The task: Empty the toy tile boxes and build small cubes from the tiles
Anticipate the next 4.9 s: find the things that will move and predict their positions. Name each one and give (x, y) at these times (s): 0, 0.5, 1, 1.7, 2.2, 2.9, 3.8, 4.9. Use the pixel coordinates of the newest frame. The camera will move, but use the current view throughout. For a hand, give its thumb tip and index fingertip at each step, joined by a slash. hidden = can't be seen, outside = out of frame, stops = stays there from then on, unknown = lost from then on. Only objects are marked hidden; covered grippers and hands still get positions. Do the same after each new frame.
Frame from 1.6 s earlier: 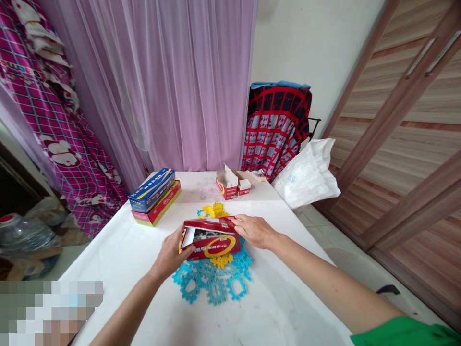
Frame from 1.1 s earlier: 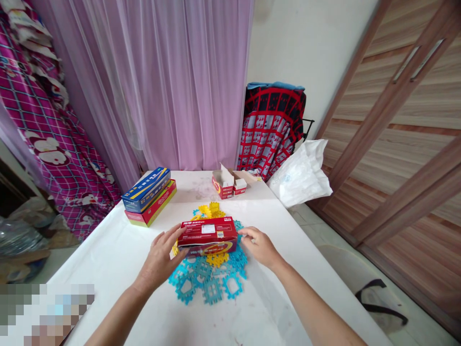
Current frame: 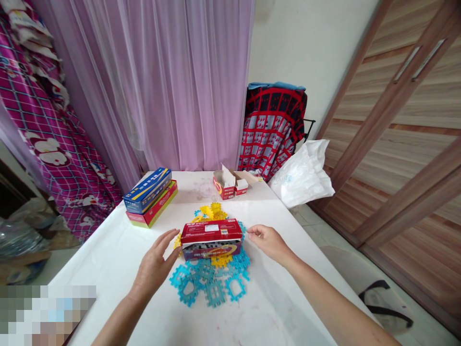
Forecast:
dark red cardboard box with yellow logo: (212, 240) (212, 241) (210, 241) (212, 245) (212, 245) (213, 244) (213, 232) (217, 227)
bunch of grey toy tiles: (210, 247) (210, 247) (210, 247) (210, 247) (210, 247) (210, 247) (214, 233) (221, 244)
left hand: (180, 245)/(179, 230) (179, 227)/(180, 225) (184, 211)/(182, 212) (198, 239)/(191, 229) (182, 237)/(185, 229) (178, 241)/(186, 232) (185, 231)/(187, 224) (196, 231)/(194, 233)
right hand: (248, 235)/(245, 232) (243, 222)/(234, 221) (232, 202)/(232, 201) (229, 226)/(227, 217) (233, 225)/(230, 227) (241, 224)/(226, 219) (235, 209)/(229, 207) (240, 221)/(237, 225)

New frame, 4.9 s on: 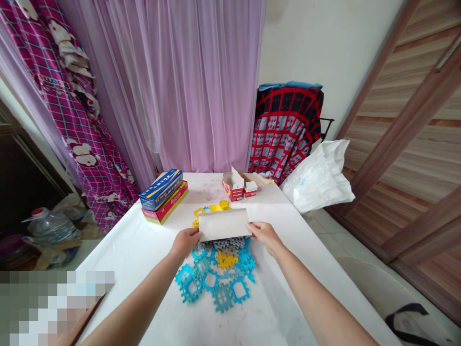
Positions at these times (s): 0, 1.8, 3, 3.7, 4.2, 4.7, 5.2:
dark red cardboard box with yellow logo: (224, 228) (271, 202) stops
blue cardboard box: (161, 189) (161, 189) (161, 189) (161, 189) (161, 189) (162, 187) (178, 200)
bunch of grey toy tiles: (226, 244) (225, 225) (217, 235) (217, 229) stops
pile of blue toy tiles: (216, 281) (216, 281) (220, 283) (217, 279) (218, 271) stops
left hand: (203, 230)/(202, 232) (212, 238)/(212, 227) (206, 258)/(198, 240) (209, 283)/(201, 255) (155, 214)/(140, 203) (156, 199)/(139, 187) (161, 201)/(151, 191)
right hand: (246, 223)/(244, 227) (287, 206)/(287, 211) (230, 257)/(232, 241) (228, 286)/(232, 257) (250, 256)/(248, 246) stops

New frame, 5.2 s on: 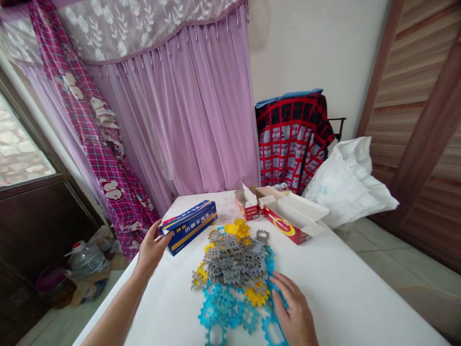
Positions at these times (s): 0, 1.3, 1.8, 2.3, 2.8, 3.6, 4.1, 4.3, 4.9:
blue cardboard box: (189, 226) (239, 262) (239, 265) (238, 265) (238, 263) (240, 268) stops
left hand: (173, 230)/(164, 220) (208, 277)/(209, 260) (210, 269)/(208, 261) (200, 256)/(199, 243) (199, 259)/(201, 253) (207, 260)/(209, 250) (214, 258)/(207, 254) (204, 257)/(206, 252) (197, 260)/(202, 252)
right hand: (274, 291)/(269, 278) (271, 259)/(258, 241) (265, 243)/(258, 237) (269, 232)/(264, 224) (274, 238)/(266, 235) (262, 226)/(260, 226) (258, 253)/(265, 246) (268, 250)/(264, 245) (277, 249)/(267, 245)

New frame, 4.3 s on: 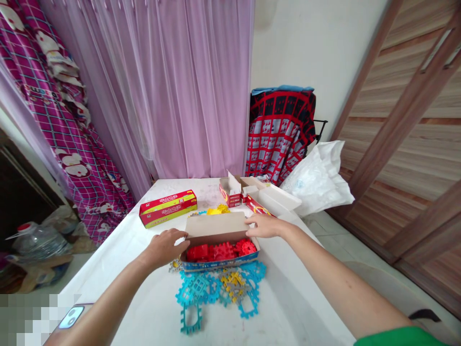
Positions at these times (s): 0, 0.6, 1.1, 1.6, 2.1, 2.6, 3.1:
blue cardboard box: (220, 251) (219, 250) (221, 249) (221, 249) (218, 240) (217, 238) (214, 229)
left hand: (185, 241)/(187, 236) (178, 244)/(183, 236) (182, 243)/(187, 232) (180, 243)/(188, 236) (184, 261)/(186, 244) (188, 239)/(185, 246) (187, 241)/(186, 238)
right hand: (248, 235)/(245, 230) (256, 234)/(247, 231) (253, 234)/(250, 234) (253, 233)/(248, 237) (252, 233)/(246, 226) (244, 236)/(247, 241) (246, 231)/(242, 228)

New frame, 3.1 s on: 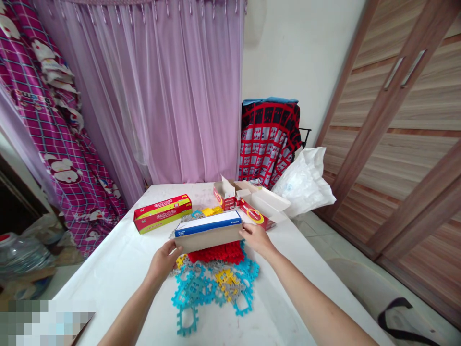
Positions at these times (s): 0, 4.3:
dark red cardboard box with yellow logo: (259, 209) (193, 194)
blue cardboard box: (209, 232) (194, 177)
left hand: (183, 244)/(182, 242) (151, 243)/(151, 242)
right hand: (239, 232)/(235, 230) (202, 188)/(205, 190)

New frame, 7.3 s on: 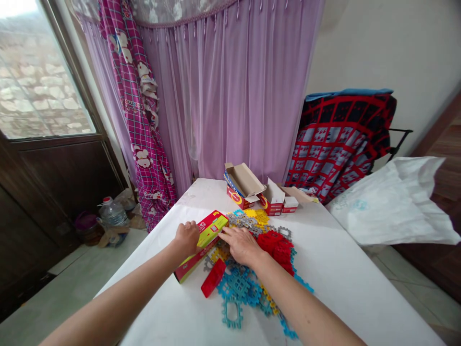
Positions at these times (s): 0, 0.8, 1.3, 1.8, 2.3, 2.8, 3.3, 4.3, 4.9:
red and lime green cardboard box: (202, 244) (197, 246) (198, 242) (197, 245) (200, 244) (198, 243) (198, 243) (198, 225) (224, 195)
bunch of green toy tiles: hidden (196, 244) (196, 244) (196, 244) (196, 244) (196, 244) (196, 244) (196, 228) hidden
left hand: (202, 243)/(199, 232) (197, 231)/(195, 231) (178, 271)/(183, 237) (171, 242)/(172, 235) (174, 255)/(168, 241) (172, 256)/(171, 256) (167, 241)/(169, 234) (174, 206)/(175, 209) (209, 210)/(212, 206)
right hand: (231, 245)/(217, 235) (233, 239)/(222, 238) (232, 218)/(222, 211) (221, 208)/(220, 208) (226, 217)/(224, 217) (225, 219)/(225, 222) (218, 211)/(226, 215) (222, 206)/(223, 198) (262, 187)/(260, 193)

